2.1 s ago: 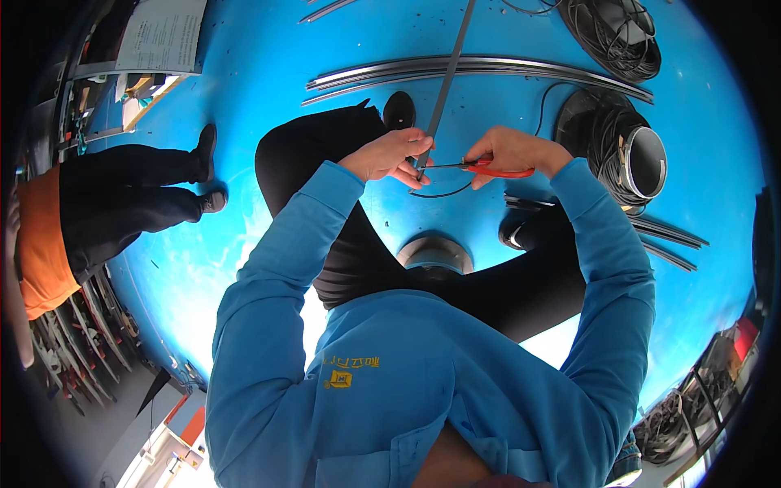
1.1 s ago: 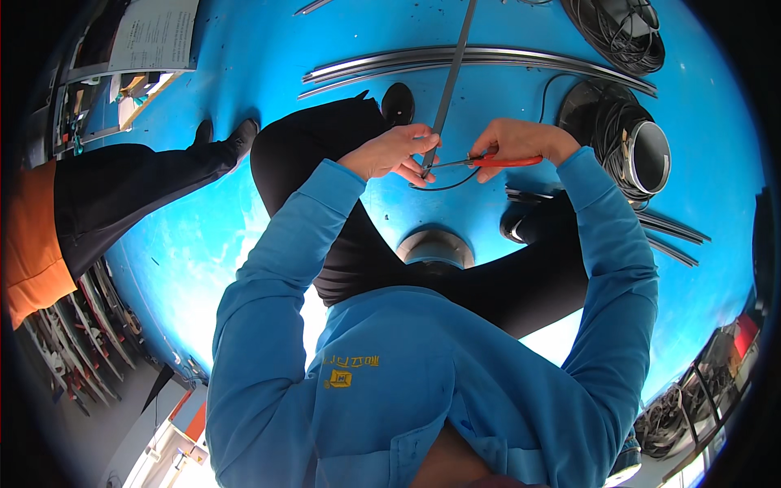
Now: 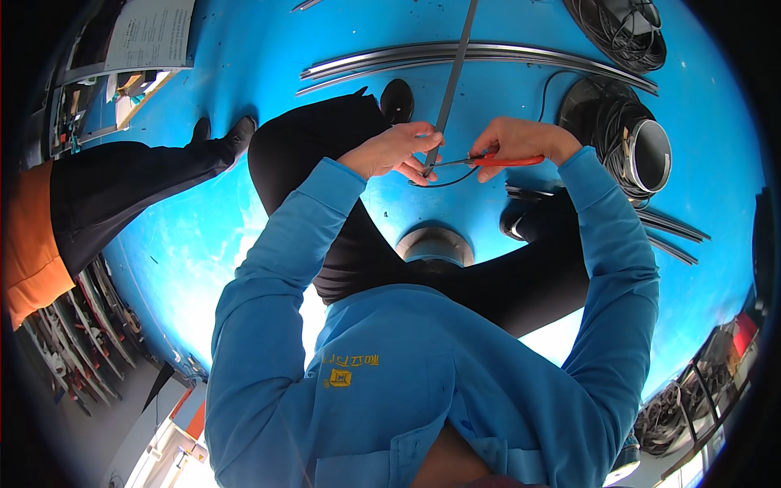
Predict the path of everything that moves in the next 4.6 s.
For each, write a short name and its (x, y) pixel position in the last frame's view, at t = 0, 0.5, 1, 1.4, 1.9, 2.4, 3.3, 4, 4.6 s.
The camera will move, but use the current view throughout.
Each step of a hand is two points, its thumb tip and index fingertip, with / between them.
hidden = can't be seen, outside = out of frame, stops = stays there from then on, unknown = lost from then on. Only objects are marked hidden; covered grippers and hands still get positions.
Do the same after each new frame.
red-handled scissors: (484, 160) (484, 161) (500, 167) (548, 109) (523, 129) (536, 137) (565, 203) (569, 208) (497, 169)
long dark trim strip: (459, 61) (449, 61) (452, 68) (424, 17) outside (527, 10) (696, 279) (659, 247) (663, 223)
black rubber cord: (449, 183) (447, 181) (457, 182) (433, 188) (446, 212) (444, 210) (525, 206) (531, 145) (550, 141)
left hand: (441, 135)/(440, 147) (441, 134)/(438, 145) (449, 135)/(445, 146) (476, 151)/(471, 156) (522, 168)/(513, 177) (511, 160)/(505, 169) (497, 124)/(504, 121) (449, 14)/(454, 14) (472, 23)/(482, 32)
right hand: (480, 182)/(484, 171) (483, 182)/(488, 169) (501, 188)/(505, 172) (536, 107)/(534, 105) (520, 99)/(522, 92) (533, 122)/(536, 107) (567, 193)/(578, 194) (574, 209)/(578, 218) (497, 167)/(502, 167)

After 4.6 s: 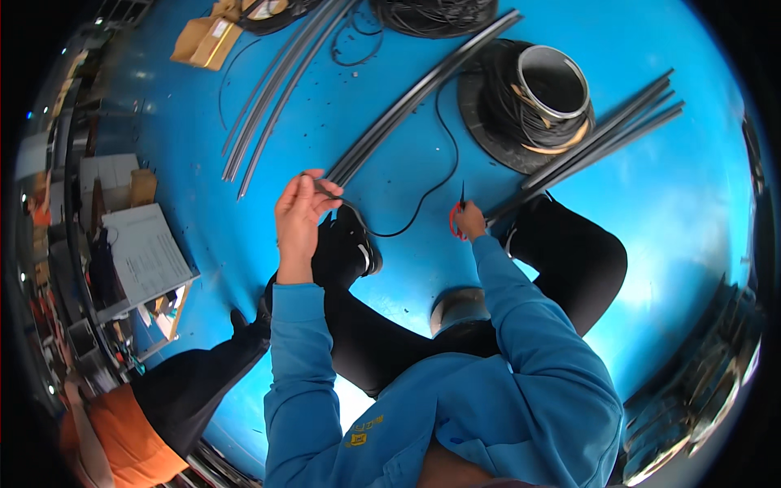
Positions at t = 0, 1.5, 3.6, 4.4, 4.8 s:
red-handled scissors: (459, 215) (449, 232) stops
long dark trim strip: hidden (399, 116) (305, 202) (350, 120) (363, 146)
black rubber cord: (427, 195) (448, 133) (469, 227) (447, 172) (421, 237)
left hand: (300, 179)/(314, 173) (348, 167)/(341, 159) (236, 164)/(253, 146) (427, 240)/(442, 242) (437, 250)/(449, 251)
right hand: (458, 213)/(463, 208) (477, 223)/(484, 220) (430, 281)/(423, 266) (415, 204)/(416, 201) (433, 202)/(437, 195)

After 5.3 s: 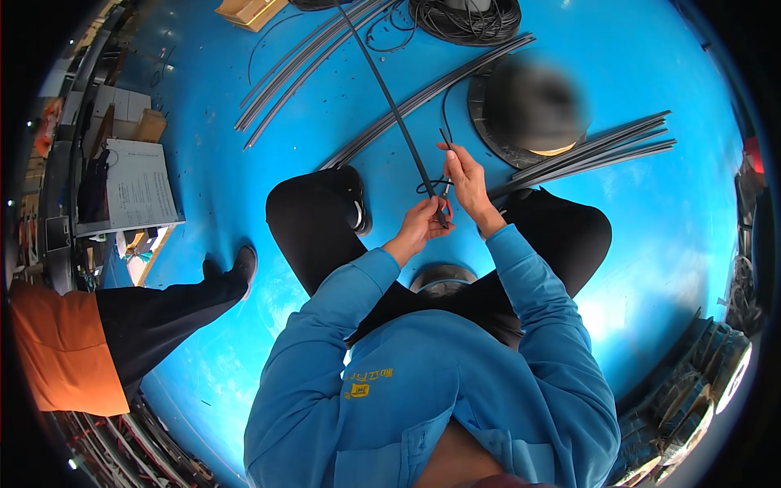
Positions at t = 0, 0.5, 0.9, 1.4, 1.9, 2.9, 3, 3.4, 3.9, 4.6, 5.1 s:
long dark trim strip: (393, 106) (386, 102) (384, 103) (381, 101) (364, 68) (473, 101) (473, 91) (415, 21) (378, 63) (394, 93) (411, 101)
black rubber cord: (427, 184) (441, 198) (439, 203) (444, 205) (439, 179) (637, 197) (625, 205) (522, 132) (401, 144) (438, 202) (450, 232)
left hand: (433, 197)/(443, 204) (430, 206)/(439, 210) (428, 212)/(434, 215) (419, 189)/(430, 198) (401, 167)/(406, 184) (233, 101)/(226, 94) (223, 90)/(202, 78) (420, 129)/(422, 120) (413, 152)/(430, 157) (416, 142)/(423, 139) (436, 159)/(445, 156)
right hand: (450, 155)/(440, 152) (447, 163)/(441, 163) (446, 173)/(442, 173) (447, 172)/(446, 175) (466, 144)/(467, 156) (696, 203)/(701, 203) (674, 198)/(683, 203) (507, 101)/(513, 104) (394, 106)/(402, 111) (464, 209)/(455, 219) (469, 209)/(462, 212)

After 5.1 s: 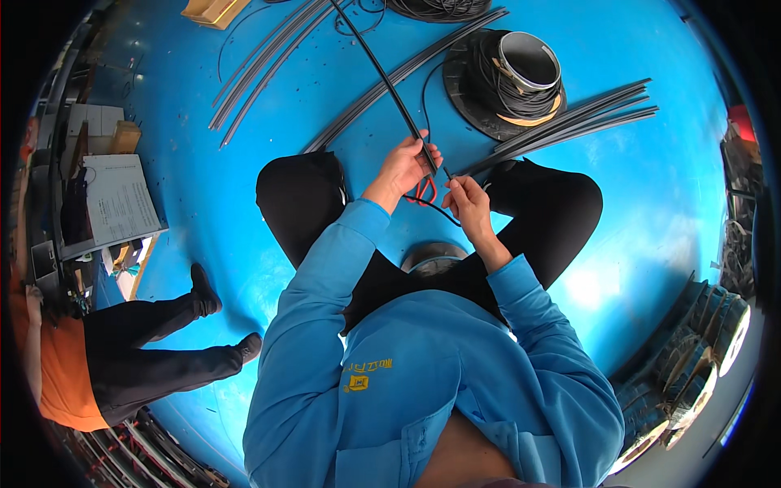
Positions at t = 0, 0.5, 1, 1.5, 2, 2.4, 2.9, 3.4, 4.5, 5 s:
long dark trim strip: (386, 79) (391, 82) (381, 69) (377, 70) (378, 76) (378, 76) (391, 86) (397, 94) (392, 87) (387, 84)
left hand: (415, 136)/(425, 132) (425, 146)/(433, 137) (427, 150)/(435, 141) (429, 161)/(439, 159) (433, 177)/(441, 176) (435, 179)/(440, 177) (434, 160)/(441, 153) (433, 157)/(440, 150) (432, 157)/(441, 149) (420, 148)/(430, 142)
right hand: (454, 183)/(448, 187) (449, 187)/(446, 187) (451, 188)/(449, 188) (450, 194)/(448, 193) (450, 206)/(449, 209) (449, 208)/(448, 211) (456, 189)/(456, 183) unknown

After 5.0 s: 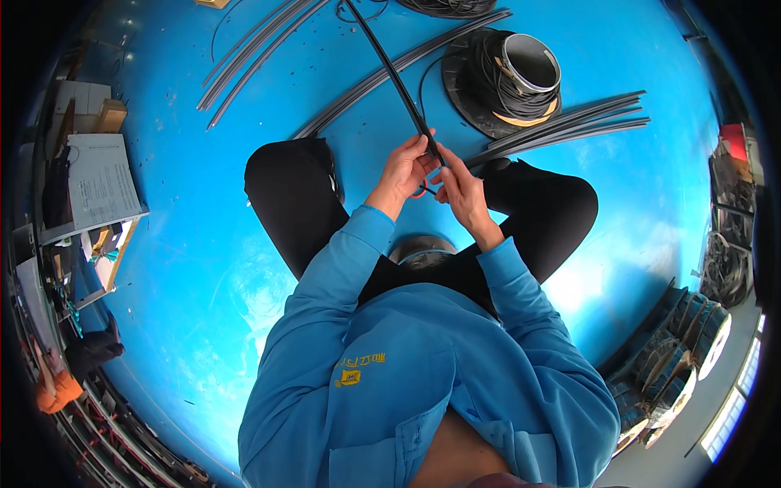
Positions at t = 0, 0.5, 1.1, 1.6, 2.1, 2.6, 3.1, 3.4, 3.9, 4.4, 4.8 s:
long dark trim strip: (393, 72) (390, 69) (394, 71) (389, 67) (384, 65) (383, 64) (383, 66) (381, 62) (365, 50) (346, 34) (358, 36)
black rubber cord: (430, 190) (429, 182) (463, 139) (443, 119) (451, 122) (449, 125) (457, 133) (445, 121) (425, 148) (579, 63) (575, 168)
left hand: (422, 139)/(431, 134) (418, 134)/(427, 128) (426, 140)/(435, 136) (419, 134)/(426, 130) (413, 130)/(421, 126) (411, 129)/(418, 126) (410, 127)/(417, 124) (407, 124)/(415, 121) (390, 116)/(401, 111) (373, 113)/(386, 106) (387, 117)/(397, 111)
right hand: (446, 174)/(441, 153) (444, 178)/(442, 155) (444, 176)/(442, 152) (438, 168)/(437, 143) (434, 166)/(431, 141) (435, 166)/(429, 145) (434, 161)/(428, 141) (429, 155)/(425, 134) (434, 150)/(434, 143) (644, 93)/(636, 93) (725, 149)/(720, 130)

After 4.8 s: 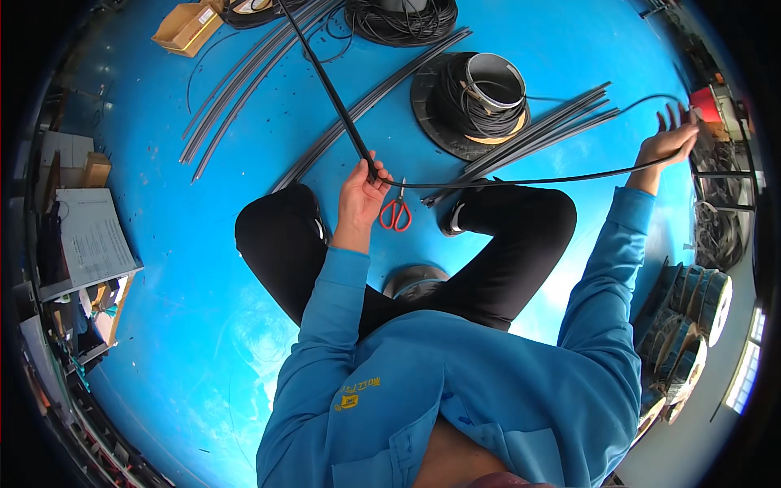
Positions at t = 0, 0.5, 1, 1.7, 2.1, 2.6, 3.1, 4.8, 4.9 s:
long dark trim strip: (327, 84) (329, 88) (343, 100) (349, 97) (350, 99) (351, 98) (347, 98) (357, 105) (357, 105)
black rubber cord: (549, 181) (482, 255) (404, 196) (405, 183) (409, 190) (410, 186) (403, 183) (414, 185) (410, 183)
left hand: (363, 161)/(373, 153) (360, 162)/(370, 155) (378, 162)/(387, 157) (390, 169)/(399, 166) (391, 169)/(400, 168) (394, 172)/(402, 171) (387, 170)/(396, 168) (398, 171)/(404, 172) unknown
right hand: (694, 129)/(686, 111) (492, 95)/(488, 85) (407, 210)/(405, 189) (413, 195)/(408, 177) (414, 200)/(407, 182) (415, 199)/(408, 177) (412, 201)/(407, 177) (424, 215)/(420, 192) (424, 215)/(419, 192)

